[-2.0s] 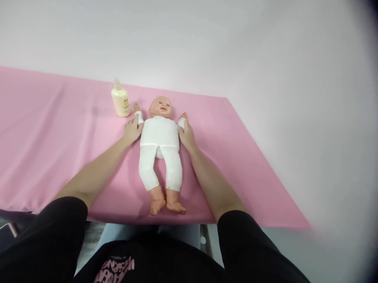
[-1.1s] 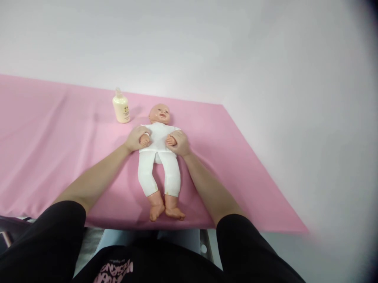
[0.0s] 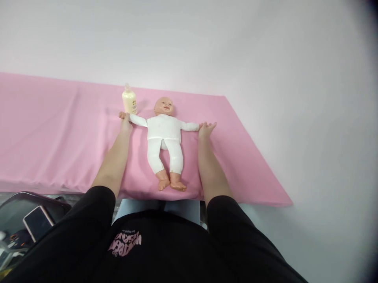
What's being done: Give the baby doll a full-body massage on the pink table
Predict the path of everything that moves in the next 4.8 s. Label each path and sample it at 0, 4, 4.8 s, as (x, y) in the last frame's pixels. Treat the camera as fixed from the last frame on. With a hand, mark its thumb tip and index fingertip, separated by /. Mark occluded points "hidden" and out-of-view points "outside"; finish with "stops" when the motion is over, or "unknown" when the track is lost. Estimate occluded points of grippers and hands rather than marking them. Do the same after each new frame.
right hand: (206, 123)/(215, 121) (175, 174)/(169, 174) (175, 133)/(169, 140)

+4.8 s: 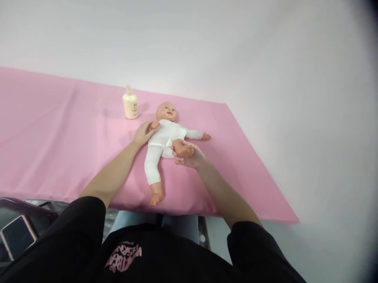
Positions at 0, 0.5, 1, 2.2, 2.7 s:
left hand: (156, 130)/(153, 123) (135, 115)/(133, 113) (140, 117)/(142, 112) (144, 117)/(137, 112) (163, 135)/(161, 126)
right hand: (178, 141)/(172, 148) (188, 169)/(171, 173) (201, 176)/(181, 180) (193, 187)/(177, 184) (185, 141)/(178, 146)

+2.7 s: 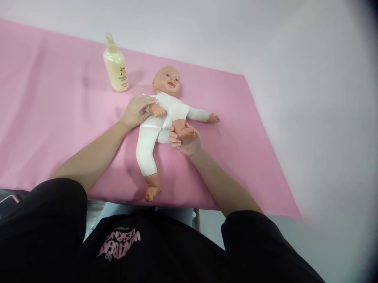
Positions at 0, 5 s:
left hand: (157, 114)/(156, 102) (151, 107)/(148, 96)
right hand: (185, 123)/(175, 129) (188, 122)/(178, 136)

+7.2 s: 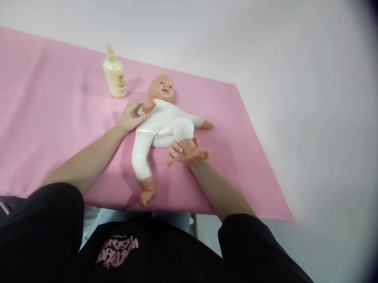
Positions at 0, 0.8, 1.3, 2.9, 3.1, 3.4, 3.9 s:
left hand: (149, 115)/(145, 104) (113, 92)/(120, 92) (151, 117)/(147, 107) (116, 96)/(105, 88) (111, 97)/(101, 92) (104, 100)/(96, 93) (107, 100)/(100, 87)
right hand: (185, 132)/(178, 147) (178, 174)/(167, 176) (187, 127)/(176, 139) unknown

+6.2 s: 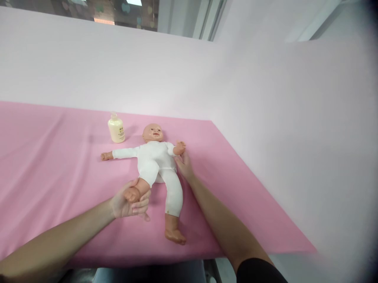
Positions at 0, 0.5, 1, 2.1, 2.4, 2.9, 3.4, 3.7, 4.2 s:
left hand: (139, 179)/(138, 200) (134, 205)/(140, 211) (126, 182)/(133, 204) (123, 209)/(134, 220) (139, 162)/(141, 180) (120, 223)/(138, 222) (129, 185)/(135, 189) (140, 163)/(145, 181) (140, 208)/(142, 206)
right hand: (173, 155)/(176, 145) (176, 153)/(178, 146) (182, 151)/(189, 141) (185, 149)/(198, 139) (168, 161)/(167, 153) (181, 151)/(188, 141) (183, 150)/(188, 142) (168, 161)/(169, 152) (182, 151)/(186, 141)

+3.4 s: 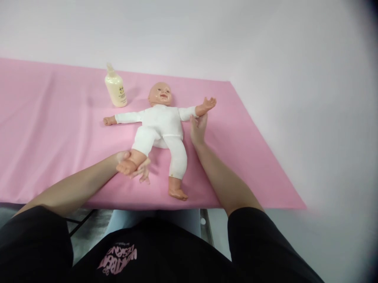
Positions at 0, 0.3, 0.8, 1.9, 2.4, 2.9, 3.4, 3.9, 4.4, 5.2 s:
left hand: (132, 149)/(139, 153) (143, 128)/(149, 146) (144, 169)/(147, 168) unknown
right hand: (190, 115)/(198, 105) (174, 126)/(174, 117) (189, 116)/(195, 104) (178, 123)/(181, 112) (198, 114)/(206, 107) (171, 128)/(169, 122) (198, 114)/(203, 108) (179, 121)/(186, 111) (175, 124)/(177, 115) (184, 119)/(191, 108)

